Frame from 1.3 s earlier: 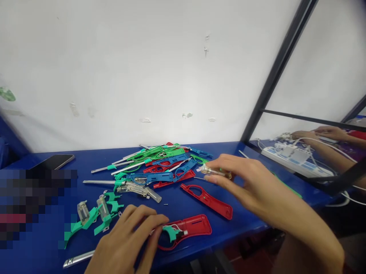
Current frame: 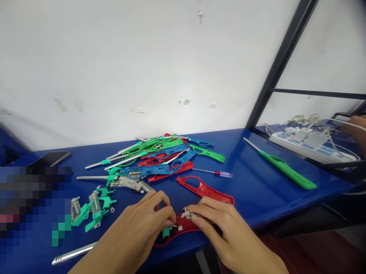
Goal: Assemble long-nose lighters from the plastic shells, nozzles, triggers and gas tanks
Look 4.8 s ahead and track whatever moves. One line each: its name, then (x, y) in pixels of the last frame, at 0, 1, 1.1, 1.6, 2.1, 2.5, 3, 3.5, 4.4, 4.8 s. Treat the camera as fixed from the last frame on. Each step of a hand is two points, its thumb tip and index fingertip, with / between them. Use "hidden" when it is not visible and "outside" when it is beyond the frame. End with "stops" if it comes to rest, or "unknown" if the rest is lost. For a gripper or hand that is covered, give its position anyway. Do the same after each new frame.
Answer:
clear gas tank with white valve: (193, 216) (194, 215) (194, 215) (194, 216) (194, 216) (199, 206) (159, 231) (162, 240) (163, 244) (163, 243)
red shell half with green trigger: (178, 226) (175, 228) (175, 228) (176, 227) (177, 227) (179, 227) (180, 228) (182, 230) stops
metal nozzle with green collar: (89, 249) (90, 248) (90, 246) (95, 243) (97, 243) (100, 239) (105, 241) (95, 252) (98, 255) (99, 255)
left hand: (159, 210)/(172, 224) (138, 226)/(142, 226) (140, 226)/(144, 226) (143, 226)/(149, 227) (139, 225)/(145, 226) (136, 225)/(146, 217) (128, 237)/(143, 228) (129, 237)/(142, 238) (130, 239)/(142, 232) (128, 240)/(145, 228)
right hand: (195, 217)/(182, 211) (194, 220)/(183, 213) (195, 220)/(183, 212) (194, 221)/(183, 212) (194, 221)/(183, 213) (206, 217)/(197, 203) (152, 230)/(149, 237) (173, 228)/(153, 244) (175, 230)/(156, 248) (176, 232)/(157, 249)

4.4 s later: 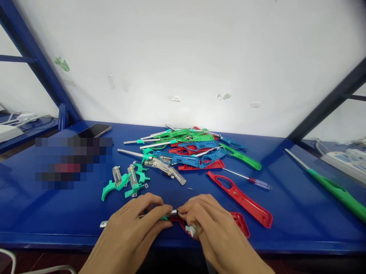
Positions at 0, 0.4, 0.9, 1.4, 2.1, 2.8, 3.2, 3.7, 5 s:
clear gas tank with white valve: (194, 230) (193, 229) (195, 230) (195, 228) (195, 227) (197, 230) (195, 231) (195, 229) (261, 217)
red shell half with green trigger: (209, 225) (209, 224) (209, 225) (210, 224) (210, 225) (209, 224) (209, 225) (210, 224) (208, 218)
metal nozzle with green collar: (140, 218) (139, 218) (139, 221) (140, 221) (142, 216) (140, 222) (140, 222) (143, 218) (133, 213)
left hand: (171, 215)/(173, 211) (168, 215)/(174, 209) (169, 213)/(173, 205) (161, 213)/(174, 210) (158, 214)/(175, 217) (160, 216)/(177, 214) (161, 216)/(178, 215) (158, 217)/(175, 220) (176, 206)/(185, 198)
right hand: (204, 221)/(189, 231) (205, 223)/(189, 232) (200, 217)/(190, 231) (200, 215)/(191, 230) (192, 215)/(186, 228) (186, 221)/(189, 232) (187, 221)/(193, 235) (189, 220)/(193, 237) (233, 207)/(253, 230)

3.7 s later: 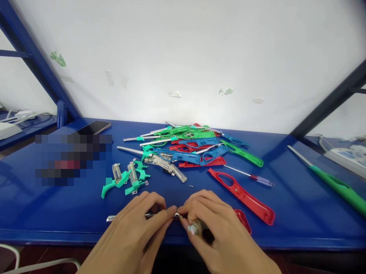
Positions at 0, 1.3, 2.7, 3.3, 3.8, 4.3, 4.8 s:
clear gas tank with white valve: (196, 228) (264, 216) (240, 204) (244, 206) (242, 201) (243, 204) (244, 207)
red shell half with green trigger: (212, 222) (209, 217) stops
metal nozzle with green collar: (143, 217) (133, 212) (140, 211) (140, 211) (140, 211) (140, 211) (131, 214)
left hand: (158, 216)/(176, 219) (176, 205)/(186, 196) (130, 156)/(135, 155) (147, 180)/(146, 181) (145, 177)/(145, 181) unknown
right hand: (190, 219)/(194, 236) (235, 206)/(256, 230) (240, 203)/(233, 212) (233, 202)/(233, 214) (234, 203)/(232, 209) (245, 204)/(247, 226) (231, 206)/(240, 221)

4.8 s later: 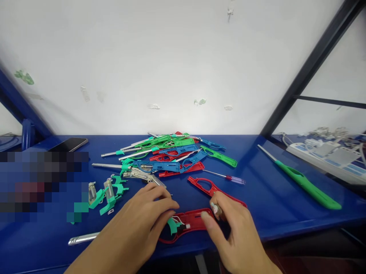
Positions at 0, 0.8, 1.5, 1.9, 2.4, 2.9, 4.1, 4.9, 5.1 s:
clear gas tank with white valve: (216, 209) (208, 218) (208, 217) (208, 218) (209, 218) (209, 220) (204, 222) (195, 219) (195, 217)
metal nozzle with green collar: (103, 236) (106, 231) (107, 232) (108, 232) (105, 240) (108, 237) (116, 225) (108, 233) (111, 232)
left hand: (166, 204)/(181, 214) (158, 212)/(167, 222) (155, 213)/(167, 225) (155, 210)/(165, 223) (157, 213)/(170, 220) (140, 223)/(147, 215) (154, 209)/(162, 207) (152, 212)/(162, 221) (151, 213)/(160, 222)
right hand: (204, 210)/(214, 223) (186, 224)/(192, 211) (188, 222)/(192, 212) (188, 224)/(192, 211) (187, 223)/(192, 211) (189, 223)/(194, 213) (181, 227)/(184, 213) (172, 225)/(171, 220) (172, 225)/(172, 220)

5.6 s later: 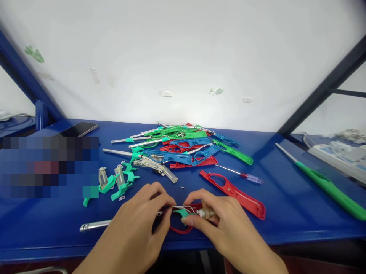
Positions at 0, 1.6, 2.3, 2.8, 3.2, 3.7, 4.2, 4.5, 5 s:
clear gas tank with white valve: (206, 213) (206, 212) (200, 208) (199, 208) (206, 201) (207, 197) (206, 200) stops
metal nozzle with green collar: (121, 221) (122, 220) (120, 218) (122, 217) stops
left hand: (166, 205)/(175, 214) (167, 206)/(179, 208) (173, 200)/(181, 206) unknown
right hand: (181, 217)/(182, 212) (185, 206)/(180, 199) (193, 205)/(184, 205) (195, 206)/(187, 203) (187, 201)/(189, 194) (196, 194)/(191, 194) (194, 198)/(185, 196) stops

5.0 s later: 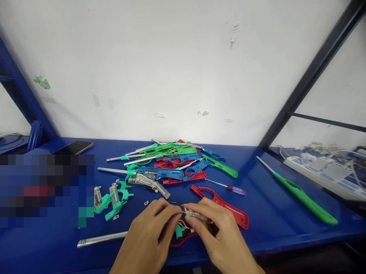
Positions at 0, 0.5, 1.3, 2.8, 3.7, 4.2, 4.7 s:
clear gas tank with white valve: (197, 215) (194, 214) (195, 216) (192, 216) (194, 219) (196, 224) (195, 226)
left hand: (175, 213)/(184, 217) (174, 212)/(184, 216) (176, 215)/(185, 220) (174, 216)/(183, 222) (160, 227)/(166, 216) (157, 229)/(167, 225) (158, 228)/(169, 222)
right hand: (187, 214)/(178, 213) (191, 212)/(179, 202) (191, 214)/(182, 211) (190, 216)/(181, 221) (192, 218)/(183, 215) (198, 223)/(186, 224) (199, 226)/(186, 231)

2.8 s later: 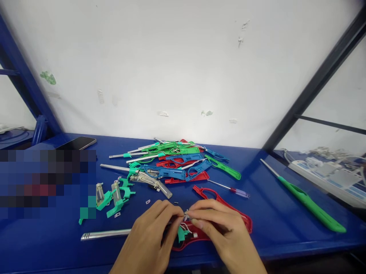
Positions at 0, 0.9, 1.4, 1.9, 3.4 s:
clear gas tank with white valve: (194, 217) (196, 219) (198, 225) (197, 227) (199, 228)
left hand: (176, 216)/(184, 222) (162, 226)/(168, 215) (159, 228)/(168, 224) (159, 228)/(170, 222) (159, 230)/(167, 232)
right hand: (193, 217)/(183, 222) (194, 219)/(185, 215) (200, 224)/(188, 224) (201, 227)/(188, 232) (202, 224)/(189, 232)

